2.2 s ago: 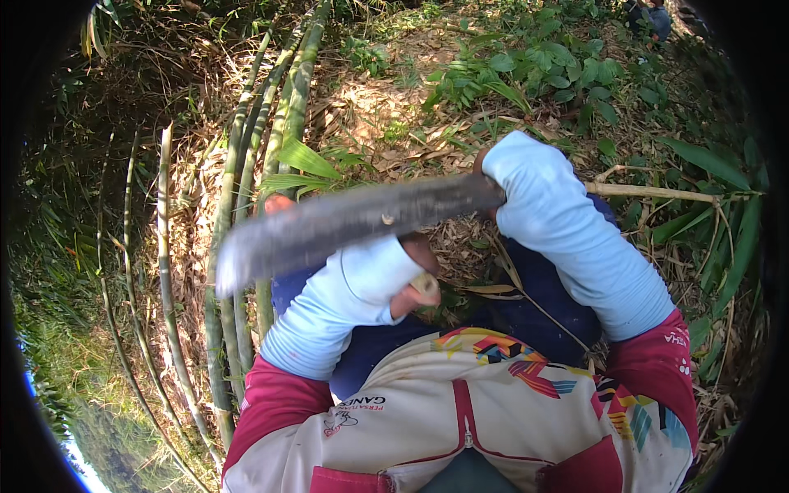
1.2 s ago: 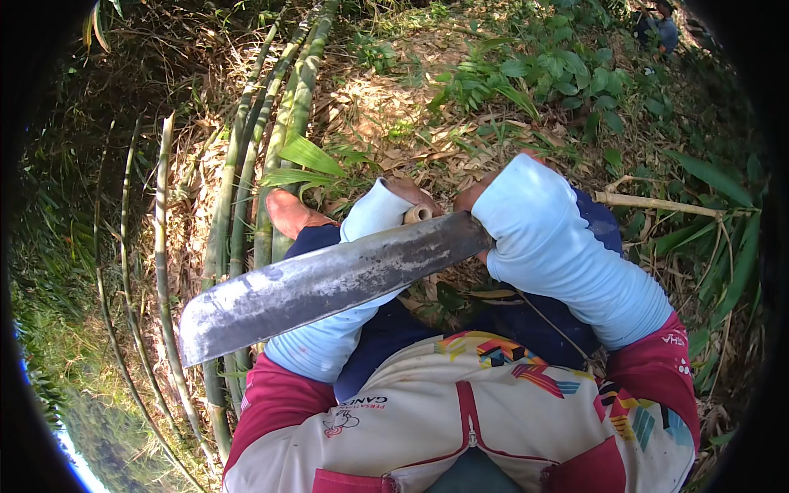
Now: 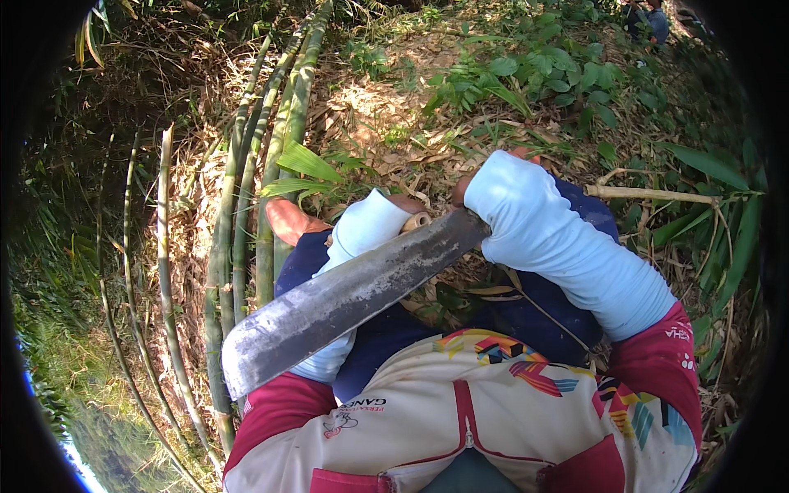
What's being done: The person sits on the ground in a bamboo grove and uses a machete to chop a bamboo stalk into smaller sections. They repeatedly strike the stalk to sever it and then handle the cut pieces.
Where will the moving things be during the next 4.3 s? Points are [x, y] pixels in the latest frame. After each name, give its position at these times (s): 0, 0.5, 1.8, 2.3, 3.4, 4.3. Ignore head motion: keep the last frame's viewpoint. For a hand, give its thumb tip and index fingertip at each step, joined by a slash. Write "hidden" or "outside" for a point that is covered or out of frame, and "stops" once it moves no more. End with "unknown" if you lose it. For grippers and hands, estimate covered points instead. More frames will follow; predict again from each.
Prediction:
steel machete: [367, 286] [433, 76] [423, 88] [419, 134] [545, 80] [547, 45]
short tan bamboo stick: [417, 223] [386, 218] [393, 241] [369, 193] [382, 130] [426, 154]
left hand: [417, 233]/[421, 212] [388, 236]/[414, 215] [363, 153]/[356, 136] [249, 151]/[261, 145] [268, 149]/[263, 141] [346, 185]/[333, 184]
right hand: [484, 224]/[468, 206] [501, 160]/[510, 149] [450, 199]/[465, 189] [451, 220]/[462, 210] [516, 127]/[517, 129] [511, 131]/[512, 127]

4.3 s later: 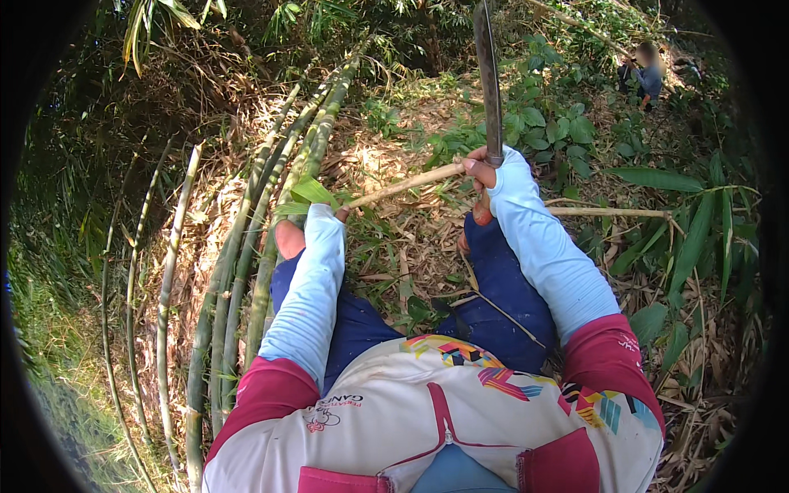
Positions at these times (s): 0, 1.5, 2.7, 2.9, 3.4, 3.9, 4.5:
steel machete: [491, 99] [381, 190] [381, 205] [383, 204] [380, 202] [379, 202] [368, 191]
short tan bamboo stick: [407, 185] [399, 236] [401, 234] [400, 236] [398, 236] stops
left hand: [345, 208]/[335, 207] [398, 182]/[410, 196] [408, 191]/[416, 203] [406, 183]/[417, 205] [405, 176]/[417, 207] [403, 190]/[413, 202] [393, 185]/[404, 198]
right hand: [463, 163]/[467, 162] [454, 208]/[451, 188] [450, 217]/[451, 200] [452, 220]/[453, 203] [452, 219]/[451, 202] [449, 220]/[447, 204] [437, 197]/[435, 188]

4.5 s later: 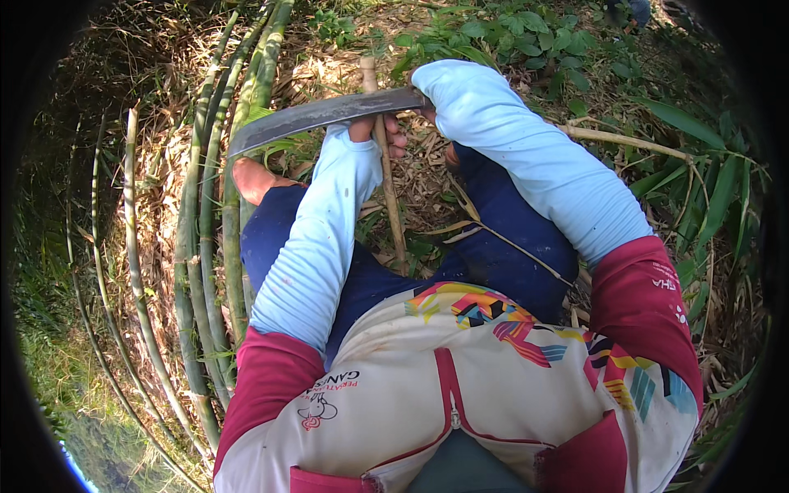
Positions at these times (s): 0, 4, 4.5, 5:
steel machete: [339, 110] [394, 134] [397, 138] [407, 136]
short tan bamboo stick: [386, 170] hidden hidden [419, 157]
right hand: [434, 110]/[431, 98] [487, 133]/[482, 120] [493, 143]/[484, 126] [505, 149]/[499, 128]

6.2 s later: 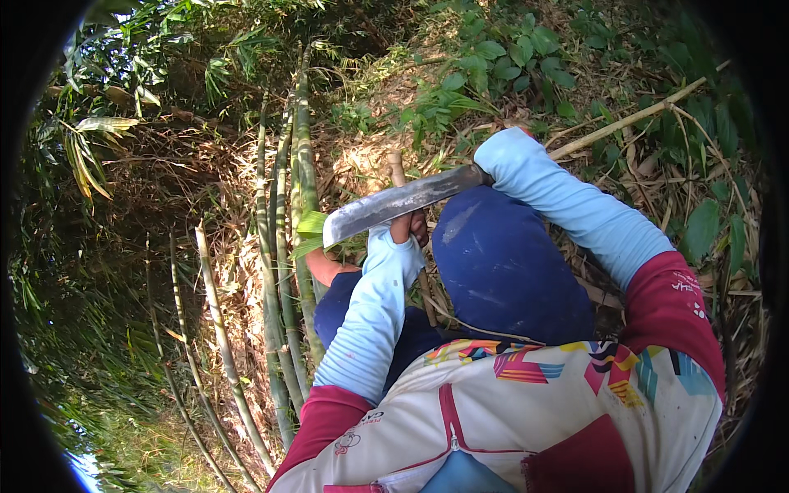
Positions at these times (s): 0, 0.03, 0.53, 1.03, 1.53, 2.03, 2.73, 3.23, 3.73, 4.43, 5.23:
short tan bamboo stick: [413, 240] [413, 240] [427, 227] [427, 230] [419, 245] [427, 235] [427, 224] [427, 222] [430, 222] [423, 238] [421, 222]
left hand: [407, 199]/[413, 218] [406, 199]/[411, 220] [429, 174]/[429, 189] [439, 188]/[435, 189] [427, 207]/[418, 194] [426, 193]/[433, 208] [435, 175]/[442, 189] [440, 161]/[447, 174] [442, 159]/[449, 171] [437, 202]/[432, 199] [423, 188]/[424, 199]

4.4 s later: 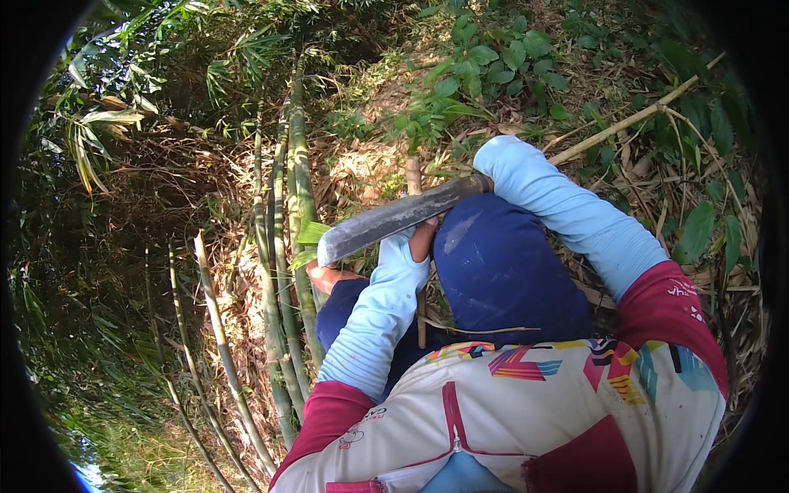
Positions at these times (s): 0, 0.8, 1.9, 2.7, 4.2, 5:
short tan bamboo stick: [419, 250] [418, 233] [431, 230] [412, 262] [427, 237] [417, 249]
left hand: [432, 214]/[428, 211] [419, 199]/[420, 211] [449, 187]/[449, 186] [425, 233]/[422, 237] [444, 195]/[444, 200] [424, 214]/[425, 221]
right hand: [498, 193]/[489, 178] [489, 198]/[490, 181] [477, 195]/[477, 183] [495, 187]/[491, 176] [488, 196]/[486, 179] [498, 189]/[498, 177]

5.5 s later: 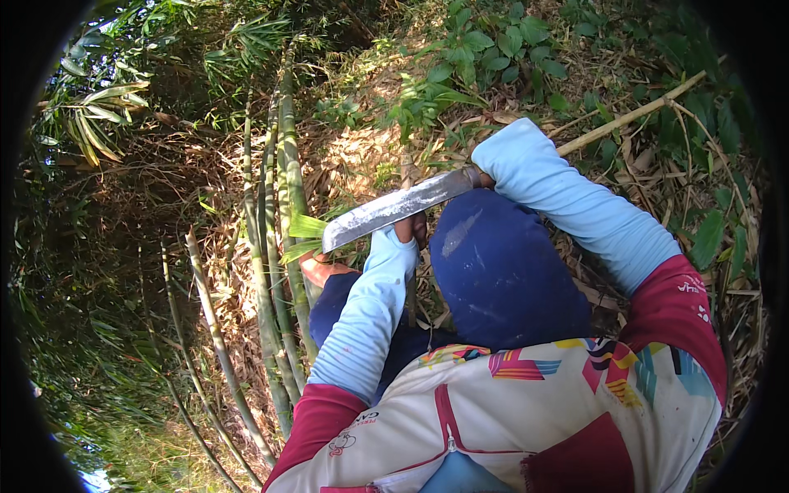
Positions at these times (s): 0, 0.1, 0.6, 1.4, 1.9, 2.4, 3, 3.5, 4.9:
short tan bamboo stick: [412, 240] [413, 240] [424, 226] [426, 225] [421, 239] [416, 247] [418, 222] [426, 220] [421, 228]
left hand: [403, 190]/[407, 210] [409, 197]/[411, 219] [421, 182]/[432, 198] [442, 177]/[448, 183] [441, 205]/[442, 200] [436, 217]/[435, 204] [415, 182]/[419, 186] [440, 185]/[441, 190] [416, 177]/[408, 171]
right hand: [498, 182]/[501, 171] [501, 183]/[501, 173] [500, 190]/[492, 173] [487, 191]/[486, 180] [499, 197]/[501, 182] [497, 192]/[502, 181] [497, 185]/[503, 175] [483, 196]/[489, 179] [494, 193]/[498, 180]

